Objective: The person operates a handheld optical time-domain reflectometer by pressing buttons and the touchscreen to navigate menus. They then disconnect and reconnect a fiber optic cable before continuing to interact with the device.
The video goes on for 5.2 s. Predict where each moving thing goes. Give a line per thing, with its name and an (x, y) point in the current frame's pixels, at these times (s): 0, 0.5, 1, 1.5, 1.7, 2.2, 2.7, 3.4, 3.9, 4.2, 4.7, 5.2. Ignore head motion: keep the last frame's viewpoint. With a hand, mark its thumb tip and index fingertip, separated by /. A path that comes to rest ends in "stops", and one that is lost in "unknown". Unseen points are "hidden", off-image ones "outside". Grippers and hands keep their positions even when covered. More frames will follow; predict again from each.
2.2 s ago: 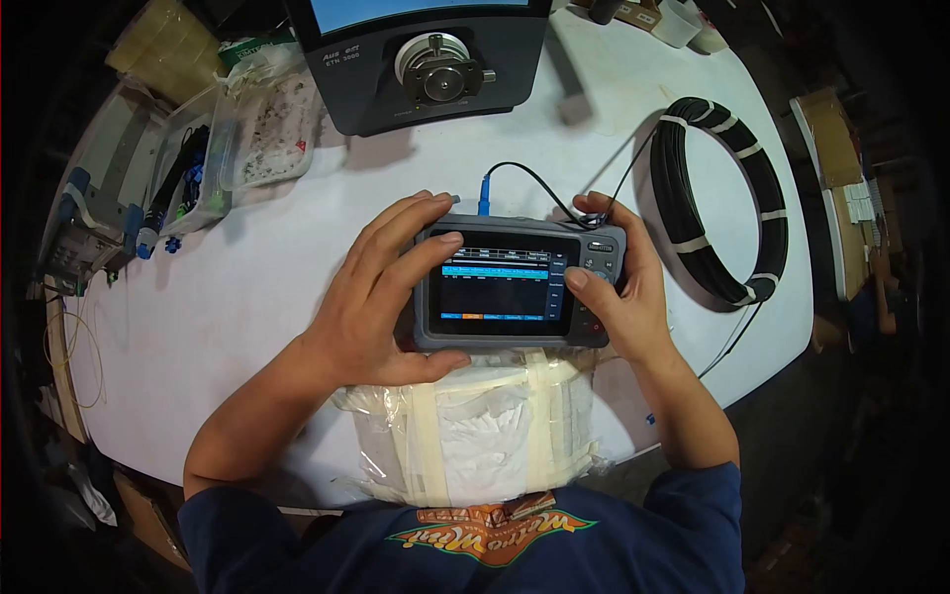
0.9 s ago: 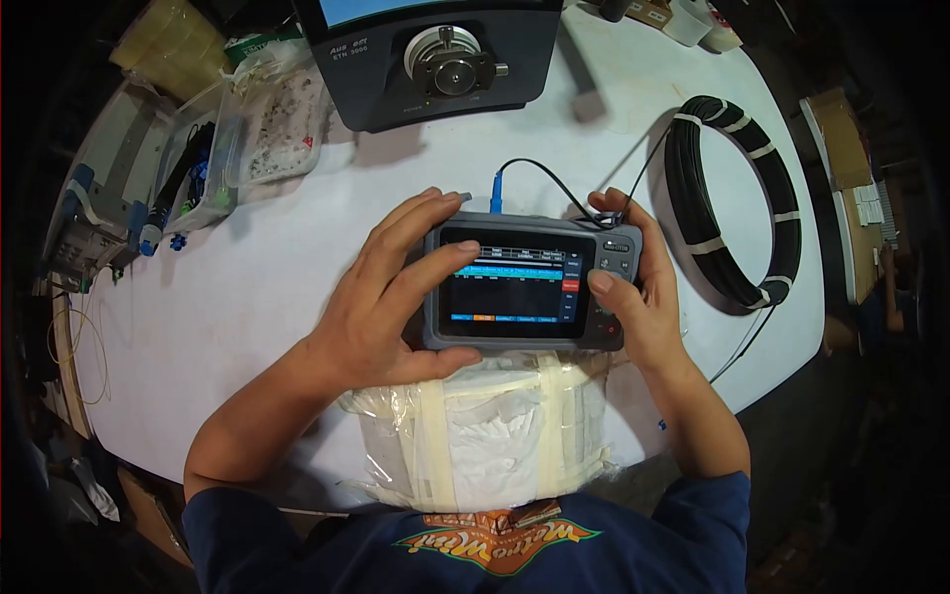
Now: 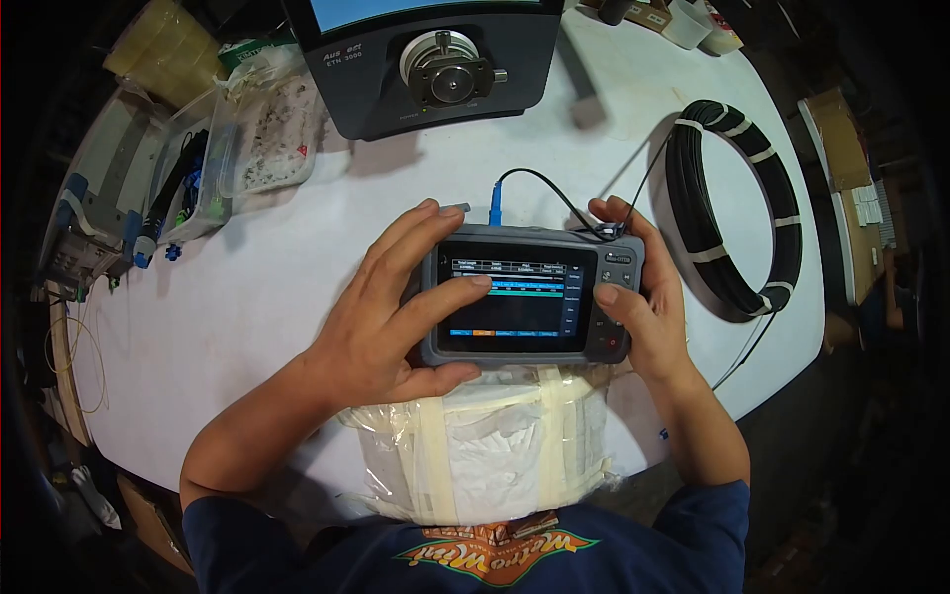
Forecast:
left hand: (478, 371)/(486, 284) (474, 370)/(474, 318) (473, 367)/(468, 295) (471, 369)/(473, 291) (472, 373)/(477, 326) (470, 379)/(481, 334) (471, 378)/(480, 307) (473, 407)/(486, 339) (472, 411)/(491, 319) (466, 396)/(477, 302) (465, 383)/(476, 309) (453, 365)/(484, 338)
right hand: (599, 288)/(609, 203) (592, 285)/(610, 201) (590, 279)/(607, 203) (599, 282)/(612, 200) (598, 280)/(610, 200) (600, 280)/(608, 202) (620, 270)/(616, 197) unknown

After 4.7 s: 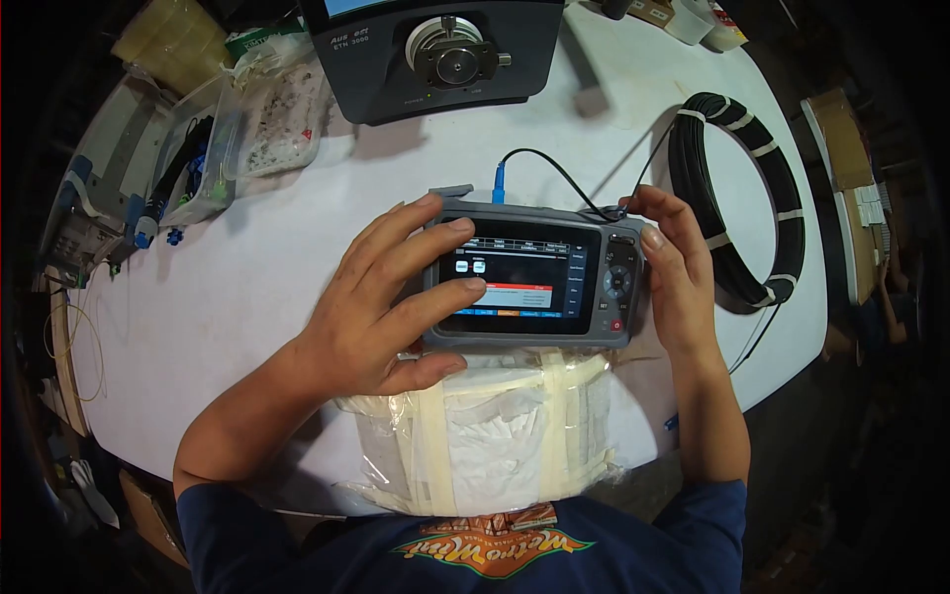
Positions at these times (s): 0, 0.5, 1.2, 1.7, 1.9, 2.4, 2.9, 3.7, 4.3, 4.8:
left hand: (466, 363)/(478, 285) (454, 348)/(486, 317) (468, 347)/(471, 253) (459, 347)/(460, 275) (464, 346)/(458, 255) (463, 348)/(451, 213) (459, 353)/(463, 234) (455, 352)/(459, 234) (439, 365)/(422, 337) (464, 396)/(476, 324)
right hand: (640, 232)/(637, 191) (631, 242)/(632, 212) (630, 239)/(641, 203) (634, 239)/(647, 195) (636, 241)/(648, 196) (628, 258)/(634, 213) (611, 298)/(631, 187) (615, 280)/(624, 191) stops

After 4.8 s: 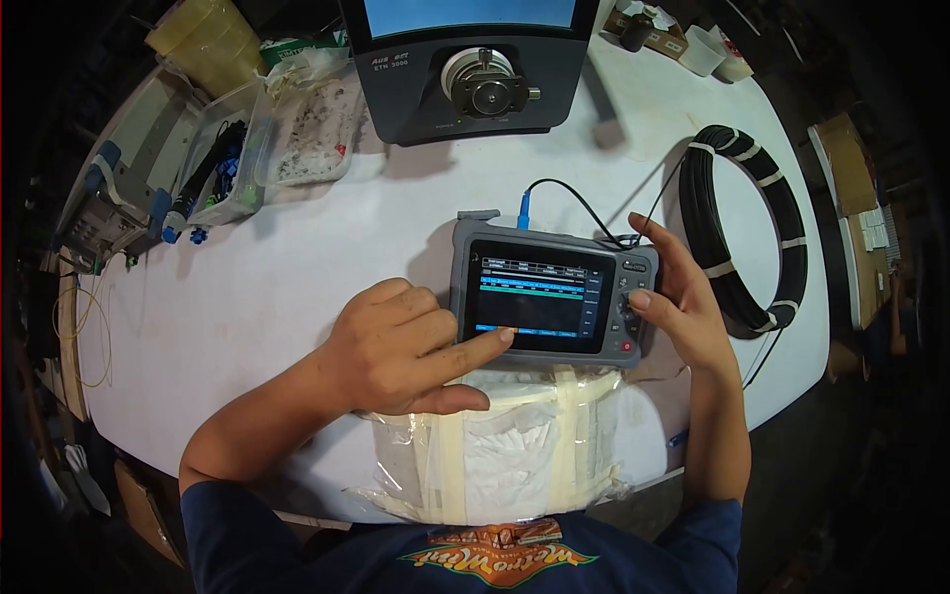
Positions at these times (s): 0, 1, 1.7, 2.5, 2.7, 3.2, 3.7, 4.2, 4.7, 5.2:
left hand: (485, 405)/(499, 339) (471, 393)/(481, 335) (473, 394)/(474, 336) (470, 391)/(475, 328) (474, 388)/(476, 326) (474, 379)/(474, 320) (480, 358)/(489, 249) (484, 363)/(509, 243) (483, 365)/(506, 242) (478, 367)/(495, 215)
right hand: (628, 299)/(635, 220) (625, 299)/(632, 223) (625, 301)/(630, 226) (624, 300)/(626, 231) (624, 296)/(627, 232) (621, 307)/(629, 228) (630, 313)/(628, 228) stops

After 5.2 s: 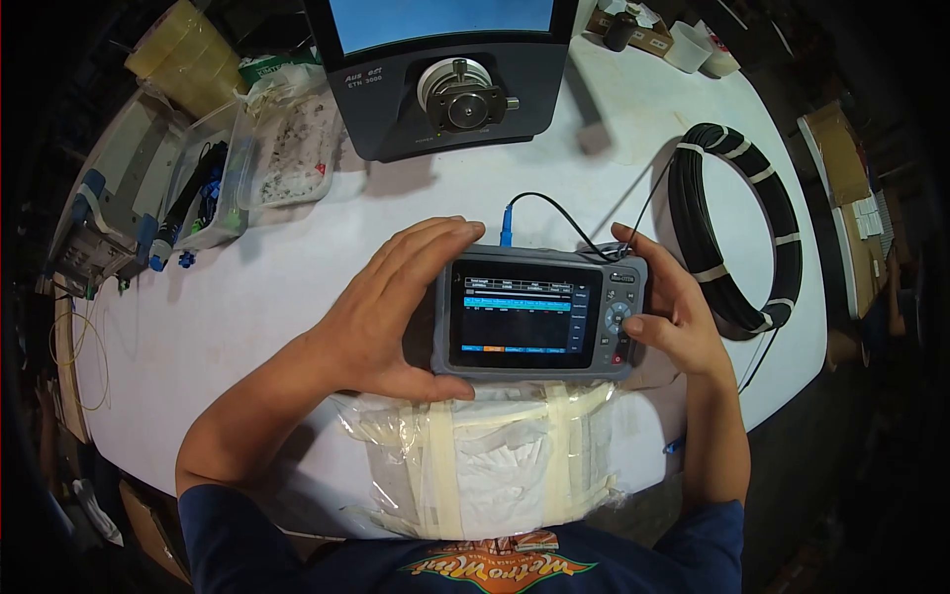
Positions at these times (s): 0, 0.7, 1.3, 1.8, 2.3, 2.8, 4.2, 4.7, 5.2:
left hand: (467, 387)/(476, 235) (466, 387)/(475, 242) (467, 387)/(487, 270) (469, 394)/(488, 288) (465, 393)/(481, 352) (469, 392)/(493, 328) (474, 390)/(503, 322) (476, 384)/(499, 301) (478, 385)/(494, 294)
right hand: (625, 329)/(615, 236) (623, 324)/(615, 234) (611, 313)/(617, 234) stops

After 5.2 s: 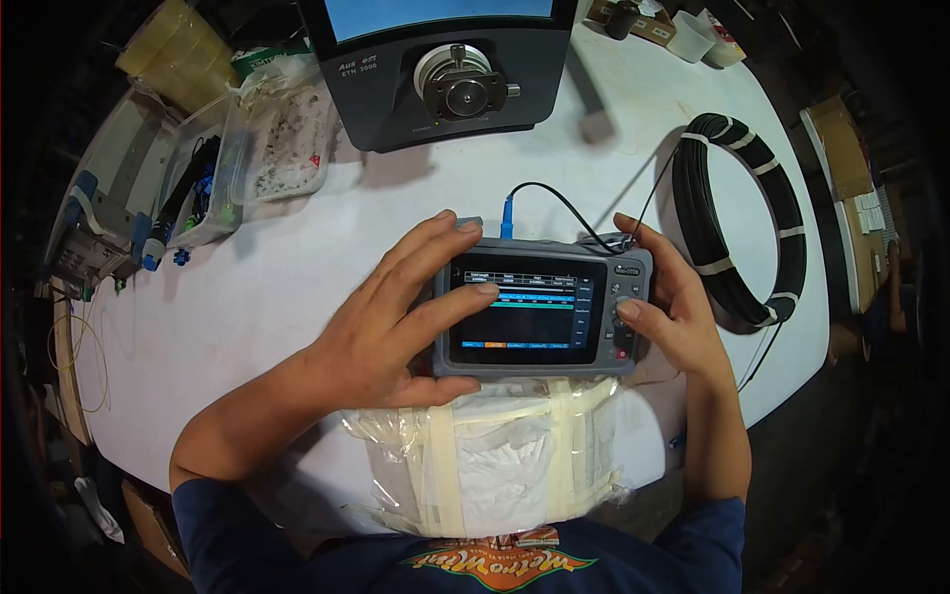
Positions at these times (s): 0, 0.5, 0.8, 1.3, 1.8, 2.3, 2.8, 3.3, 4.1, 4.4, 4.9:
left hand: (478, 382)/(495, 289) (472, 383)/(496, 296) (475, 381)/(497, 291) (475, 375)/(497, 281) (475, 378)/(491, 282) (475, 384)/(494, 290) (464, 374)/(537, 310) (474, 374)/(496, 281) (476, 375)/(527, 306) (508, 383)/(533, 297) unknown

